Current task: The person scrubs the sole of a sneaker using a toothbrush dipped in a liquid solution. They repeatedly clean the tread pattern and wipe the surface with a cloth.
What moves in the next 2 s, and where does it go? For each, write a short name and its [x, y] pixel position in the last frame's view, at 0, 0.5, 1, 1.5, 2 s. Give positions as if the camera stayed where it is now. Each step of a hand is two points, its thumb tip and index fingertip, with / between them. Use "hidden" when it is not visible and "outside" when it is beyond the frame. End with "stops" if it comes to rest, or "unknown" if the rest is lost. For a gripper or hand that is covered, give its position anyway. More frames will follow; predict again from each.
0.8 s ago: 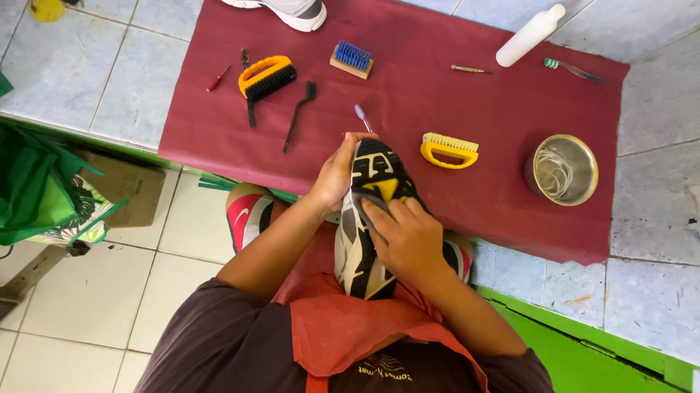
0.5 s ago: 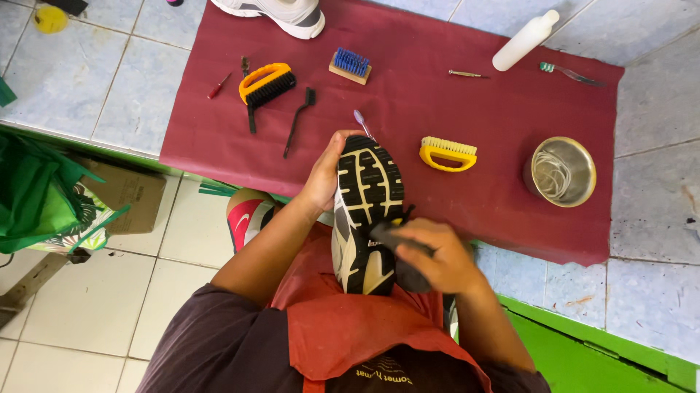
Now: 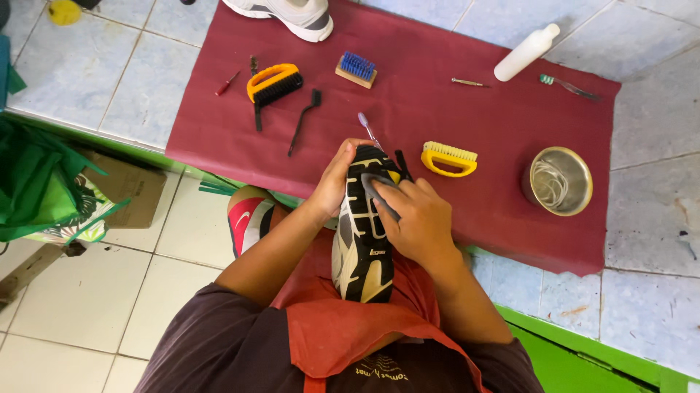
white and grey sneaker with black sole: [366, 224] [343, 222] [346, 223] [350, 228] [360, 230]
grey and yellow cloth: [382, 188] [362, 184] [360, 232] [365, 169] [382, 169]
left hand: [353, 151]/[373, 149] [325, 150]/[341, 146] [327, 153]/[339, 148] [344, 163]/[353, 154] [313, 147]/[330, 110]
right hand: [379, 207]/[373, 192] [357, 191]/[359, 169] [359, 253]/[353, 247] [347, 186]/[350, 147] [363, 180]/[368, 147]

